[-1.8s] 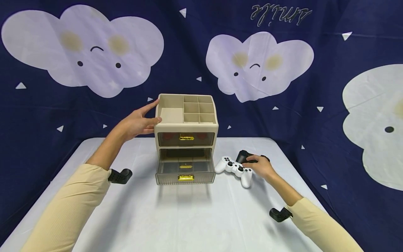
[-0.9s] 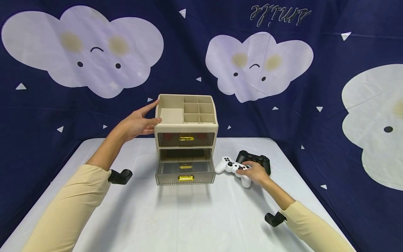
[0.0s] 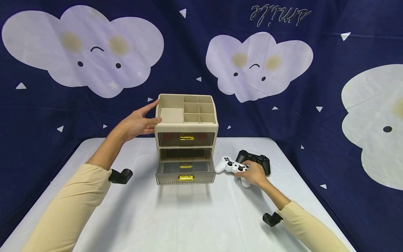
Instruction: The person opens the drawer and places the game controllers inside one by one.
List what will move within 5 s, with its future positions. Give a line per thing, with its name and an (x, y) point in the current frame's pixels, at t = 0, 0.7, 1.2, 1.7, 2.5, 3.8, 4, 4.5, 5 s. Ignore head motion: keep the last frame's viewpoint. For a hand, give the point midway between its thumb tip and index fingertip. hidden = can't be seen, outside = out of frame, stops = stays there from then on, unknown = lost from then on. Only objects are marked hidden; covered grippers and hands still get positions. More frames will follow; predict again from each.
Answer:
white game controller: (234, 167) (234, 167) (235, 168) (236, 163) (244, 150) (215, 151) (212, 152) (201, 153) (191, 155)
right hand: (240, 171) (240, 171) (240, 171) (241, 167) (248, 153) (220, 154) (217, 155) (207, 155) (198, 157)

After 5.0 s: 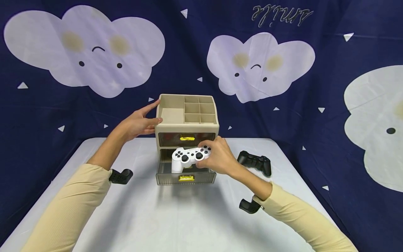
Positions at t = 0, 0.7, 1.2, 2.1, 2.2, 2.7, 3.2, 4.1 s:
white game controller: (191, 155) (185, 158) (184, 160) (185, 162) (185, 162) (185, 162) (185, 162) (185, 158)
right hand: (198, 157) (191, 160) (190, 162) (191, 164) (190, 165) (190, 163) (190, 157) (184, 184)

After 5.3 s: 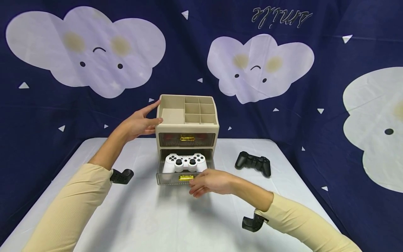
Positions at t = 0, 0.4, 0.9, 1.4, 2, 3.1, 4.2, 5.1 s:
translucent drawer with gold handle: (186, 177) (186, 175) (186, 172) (186, 169) (186, 165) (186, 156) stops
right hand: (190, 187) (190, 184) (190, 179) (189, 175) (189, 169) (189, 160) (189, 159) (193, 170)

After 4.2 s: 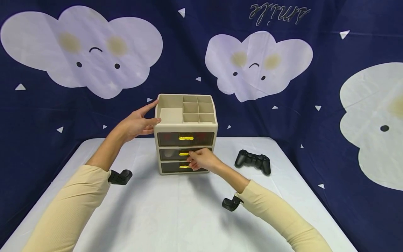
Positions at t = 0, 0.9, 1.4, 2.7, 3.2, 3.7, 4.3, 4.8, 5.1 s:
translucent drawer with gold handle: (185, 167) (185, 167) (185, 167) (185, 175) (185, 182) stops
right hand: (188, 158) (192, 169) (190, 169) (190, 179) (191, 188) (191, 192) (195, 187) (205, 165) (215, 156)

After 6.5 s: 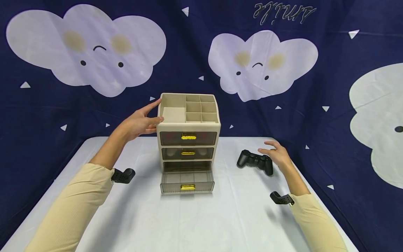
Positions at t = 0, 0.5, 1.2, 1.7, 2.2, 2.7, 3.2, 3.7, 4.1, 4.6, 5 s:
black game controller: (256, 160) (256, 160) (255, 159) (255, 160) (255, 160) (254, 155) (247, 154) (237, 156) (227, 159) (220, 160) (218, 159)
right hand: (263, 146) (263, 154) (260, 159) (261, 160) (261, 161) (260, 156) (252, 156) (242, 158) (233, 162) (226, 163) (225, 161)

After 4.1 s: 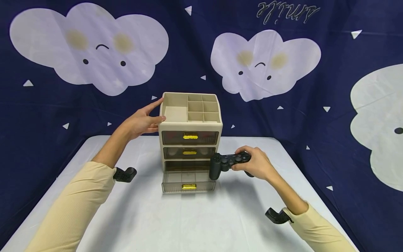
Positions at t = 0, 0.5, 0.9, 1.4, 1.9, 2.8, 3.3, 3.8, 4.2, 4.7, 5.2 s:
black game controller: (231, 160) (224, 162) (222, 161) (219, 162) (215, 165) (203, 169) (195, 169) (190, 169) (188, 171) stops
right hand: (235, 161) (228, 162) (227, 161) (223, 163) (219, 165) (206, 169) (198, 169) (193, 169) (192, 171) stops

